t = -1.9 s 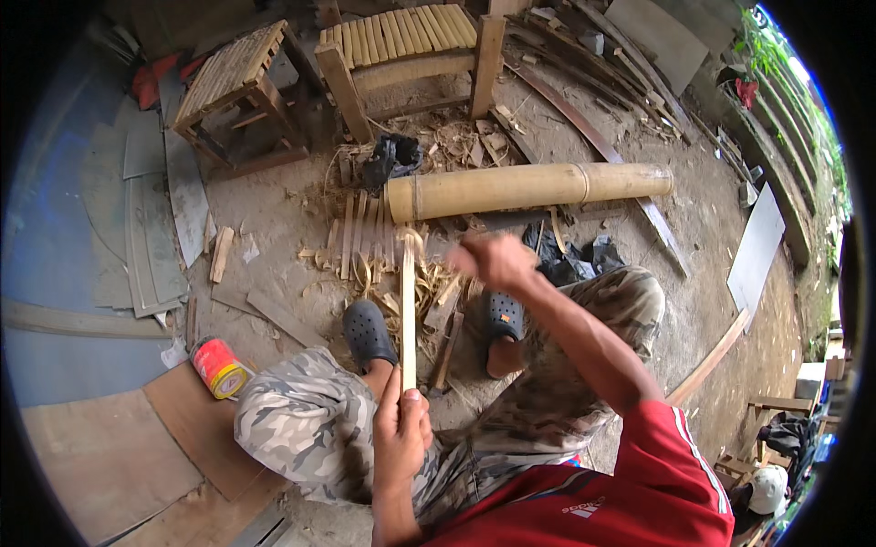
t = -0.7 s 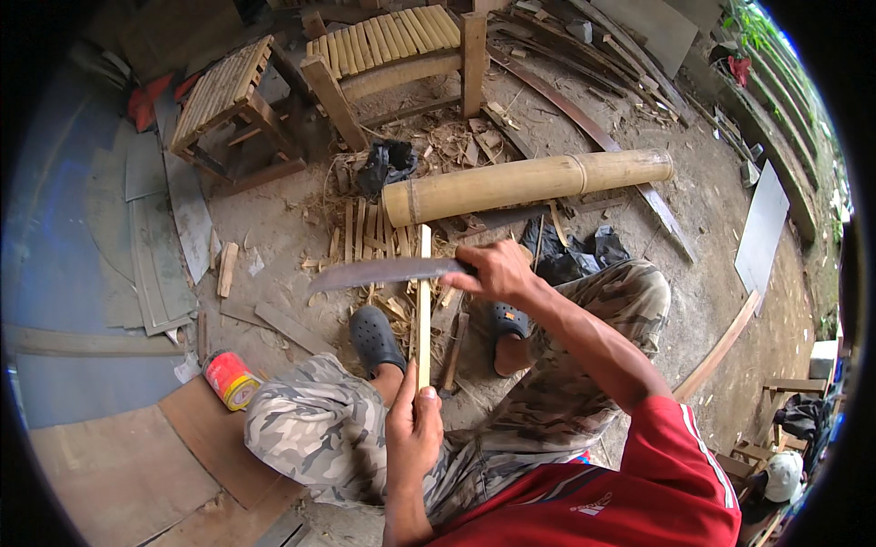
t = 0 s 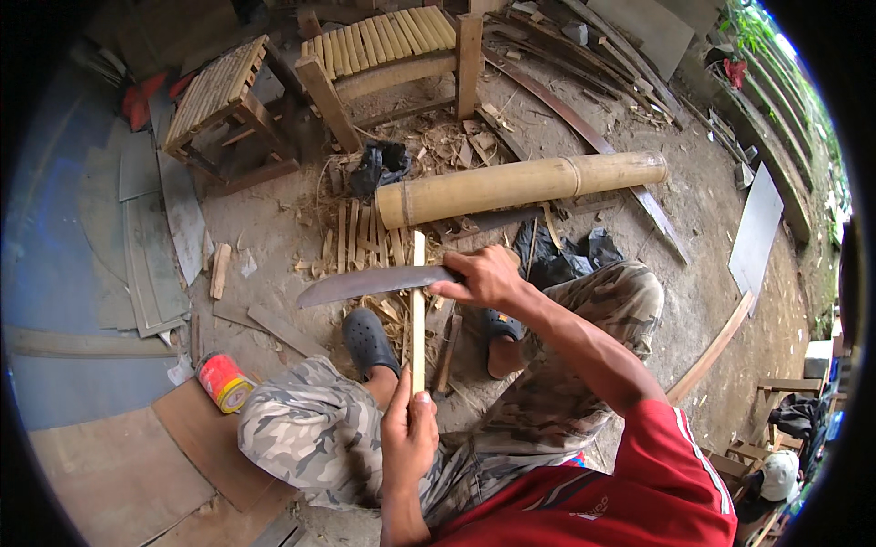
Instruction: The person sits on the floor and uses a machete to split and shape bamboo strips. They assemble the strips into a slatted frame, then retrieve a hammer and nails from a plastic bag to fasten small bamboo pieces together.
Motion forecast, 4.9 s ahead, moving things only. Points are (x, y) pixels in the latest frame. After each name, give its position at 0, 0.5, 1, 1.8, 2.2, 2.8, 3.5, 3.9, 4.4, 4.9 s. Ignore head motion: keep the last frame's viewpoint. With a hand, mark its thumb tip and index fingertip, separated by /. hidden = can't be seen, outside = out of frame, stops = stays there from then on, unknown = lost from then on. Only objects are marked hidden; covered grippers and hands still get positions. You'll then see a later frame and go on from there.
machete: (407, 278) (412, 235) (412, 262) (413, 256) (417, 276) (438, 201) (393, 355) (395, 341) (403, 341) (499, 171)
single shaved bamboo strip: (418, 321) (406, 324) (410, 323) (422, 317) (420, 324) (411, 326) (389, 322) (385, 319) (396, 321) (375, 230)
left hand: (420, 394)/(411, 362) (410, 392)/(400, 360) (415, 395)/(411, 365) (427, 393)/(416, 362) (422, 395)/(412, 365) (415, 400)/(407, 370) (405, 391)/(400, 368) (402, 388)/(388, 360) (409, 387)/(399, 358) (385, 272)/(390, 259)
right hand: (431, 290)/(455, 272) (434, 256)/(461, 248) (430, 274)/(456, 262) (435, 277)/(463, 266) (438, 287)/(461, 273) (464, 224)/(488, 239) (420, 370)/(447, 343) (421, 347)/(446, 323) (426, 347)/(444, 320) (495, 183)/(504, 205)

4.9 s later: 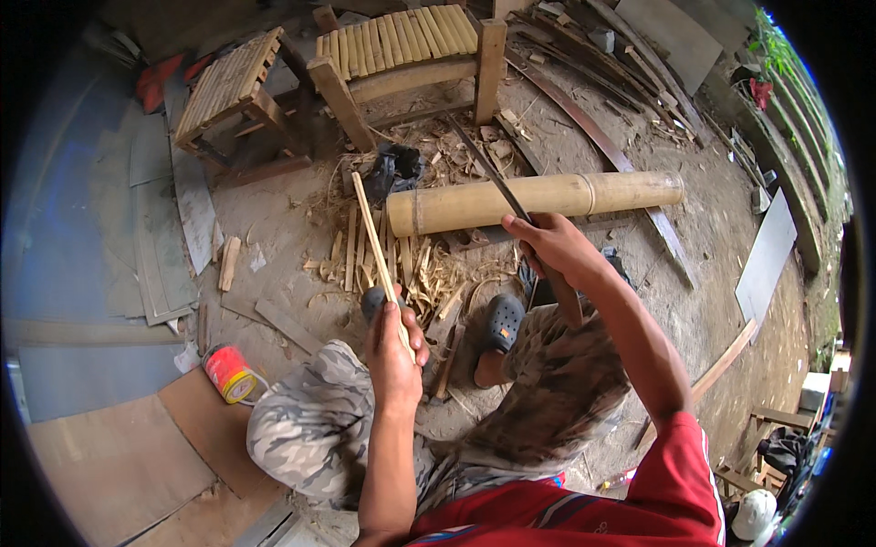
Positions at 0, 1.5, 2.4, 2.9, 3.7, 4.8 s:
machete: (513, 205) (510, 23) (491, 28) (492, 26) (517, 107) (518, 106)
single shaved bamboo strip: (383, 267) (489, 13) (476, 23) stops
left hand: (391, 306)/(398, 289) (455, 60)/(436, 38) (457, 57)/(438, 37) (460, 57)/(441, 36) (465, 67)/(466, 55) (355, 88)/(361, 74)
right hand: (508, 219)/(515, 239) (501, 34)/(504, 35) (482, 40)/(488, 42) (485, 35)/(494, 47) (502, 116)/(504, 131) (501, 109)/(505, 126)

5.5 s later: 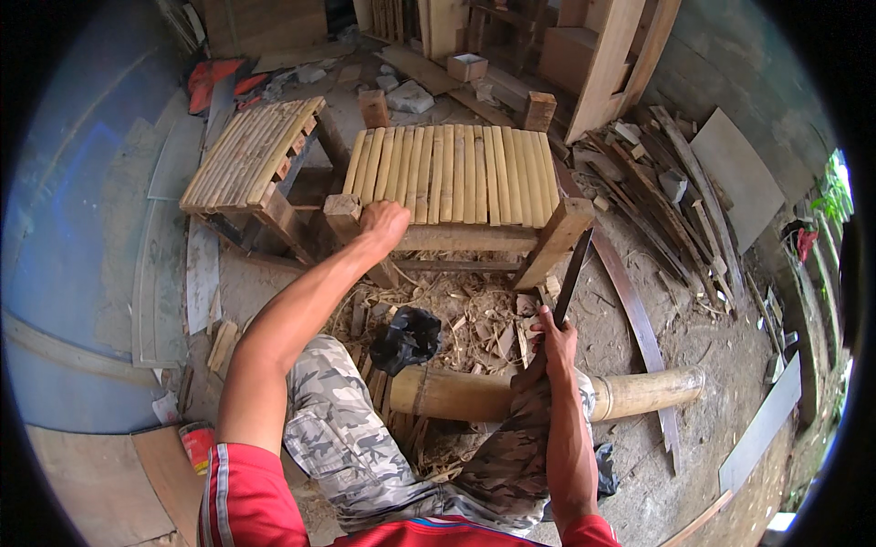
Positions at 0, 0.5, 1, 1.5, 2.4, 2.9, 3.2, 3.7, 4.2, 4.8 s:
machete: (565, 298) (582, 301) (557, 299) (552, 301) (603, 204) (585, 195) (581, 192) (608, 210) (530, 305) (432, 340)
left hand: (391, 225)/(391, 225) (295, 198)/(303, 194) (356, 207)/(349, 197) (358, 209)/(347, 196) (328, 226)/(336, 217) (334, 223)/(338, 218) (333, 224)/(336, 222) (342, 220)/(351, 219) (329, 247)/(334, 249) (389, 398)/(362, 395)
right hand: (544, 306)/(544, 321) (561, 310)/(551, 329) (542, 318)/(534, 336) (537, 321)/(529, 338) (585, 221)/(579, 221) (574, 218)/(568, 216) (570, 222)/(565, 218) (592, 229)/(588, 233) (510, 314)/(503, 309) (445, 356)/(458, 355)

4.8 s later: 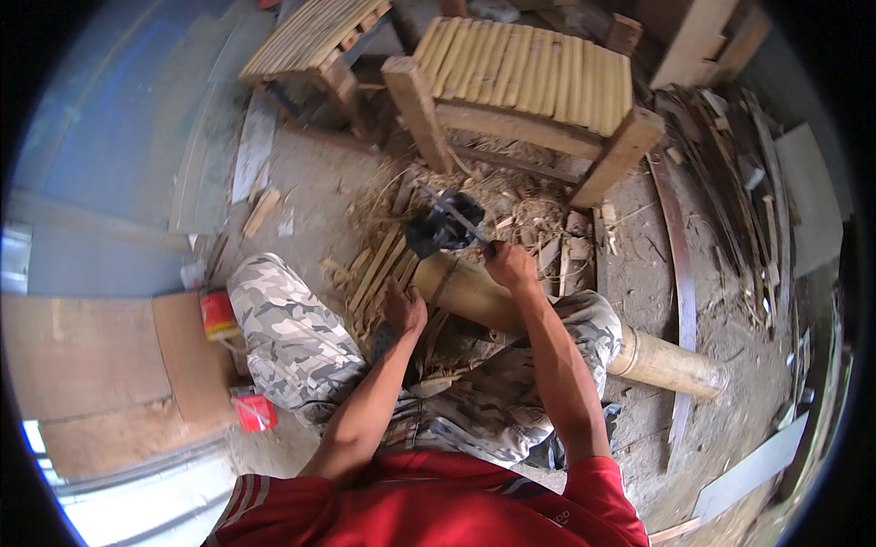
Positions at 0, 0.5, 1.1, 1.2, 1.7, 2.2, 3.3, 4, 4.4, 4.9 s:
pile of rough bamboo strips: (381, 271) (381, 271) (389, 277) (389, 277) (392, 282) (398, 280) (394, 284) (382, 270) (376, 276) (377, 280)
left hand: (414, 283)/(389, 277) (410, 322)/(381, 297) (414, 300)/(382, 277) (418, 303)/(386, 278) (443, 316)/(402, 276) (446, 315)/(405, 272) (434, 310)/(399, 270) (400, 298)/(390, 261) (414, 295)/(388, 257) (420, 298)/(399, 251)
right hand: (482, 249)/(495, 253) (468, 257)/(479, 264) (478, 247)/(490, 254) (476, 247)/(487, 254) (475, 250)/(489, 260) stops

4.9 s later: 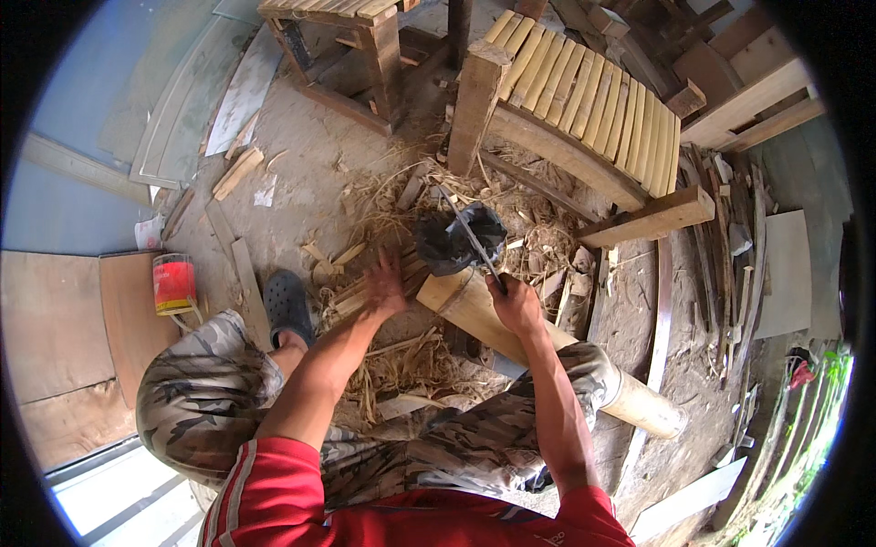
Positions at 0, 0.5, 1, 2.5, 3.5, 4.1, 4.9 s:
machete: (482, 252) (493, 253) (488, 250) (688, 153) (634, 89) (622, 88) (553, 212)
bunch of bamboo seat slats: (589, 96) (589, 96) (589, 96) (593, 100) (578, 93) (592, 100) (493, 243)
pile of rough bamboo strips: (375, 284) (358, 268) (363, 250) (369, 227) stops
left hand: (409, 304)/(393, 248) (397, 269)/(400, 239) (403, 249)/(415, 227) (502, 37)/(488, 53) (547, 74)/(538, 76) (602, 86)/(589, 105) (519, 256)/(491, 222)
right hand: (491, 278)/(500, 288) (498, 277)/(508, 286) (496, 278)/(505, 285) (680, 154)/(679, 174) (618, 81)/(624, 110) (611, 79)/(606, 103) (526, 254)/(523, 277)

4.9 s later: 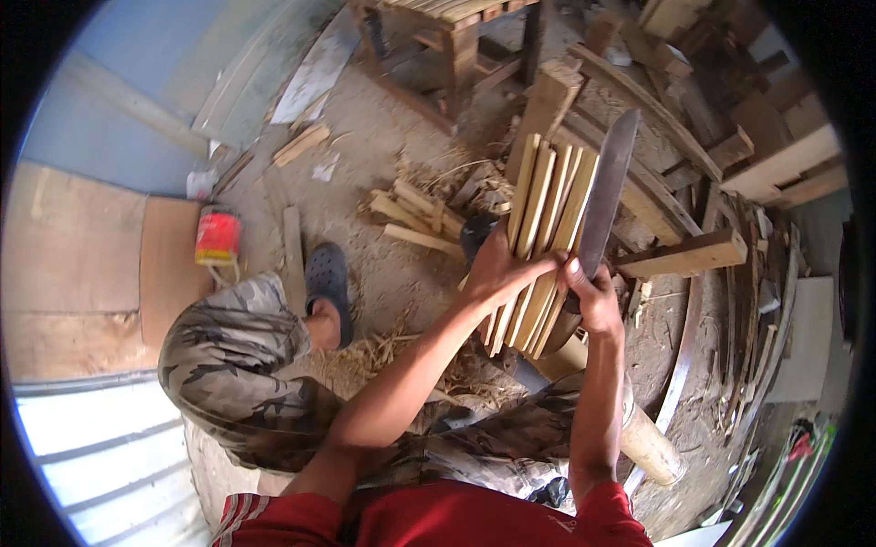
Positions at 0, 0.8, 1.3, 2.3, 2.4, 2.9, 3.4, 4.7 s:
machete: (597, 226) (420, 286) (454, 278) (617, 266) (625, 263) (644, 256) (643, 246) (558, 247)
bunch of bamboo seat slats: (539, 243) (425, 309) stops
curved wooden rail: (643, 175) (643, 175) (643, 175) (643, 175) (643, 175) (636, 162) (647, 109) (421, 79)
curved wooden rail: (654, 107) (654, 107) (654, 107) (654, 107) (654, 107) (654, 107) (649, 100) (435, 55)
left hand: (561, 260)/(539, 227) (420, 299)/(403, 297) (391, 291)/(391, 298) (586, 168)/(586, 150) (604, 164)/(603, 144) (630, 173)/(618, 140) (631, 97)/(641, 92) (364, 99)/(381, 49)
right hand: (567, 260)/(560, 283) (416, 301)/(441, 306) (444, 292)/(462, 303) (608, 265)/(591, 290) (612, 262)/(597, 286) (628, 258)/(614, 283) (625, 255)/(613, 278) (545, 265)/(550, 289)

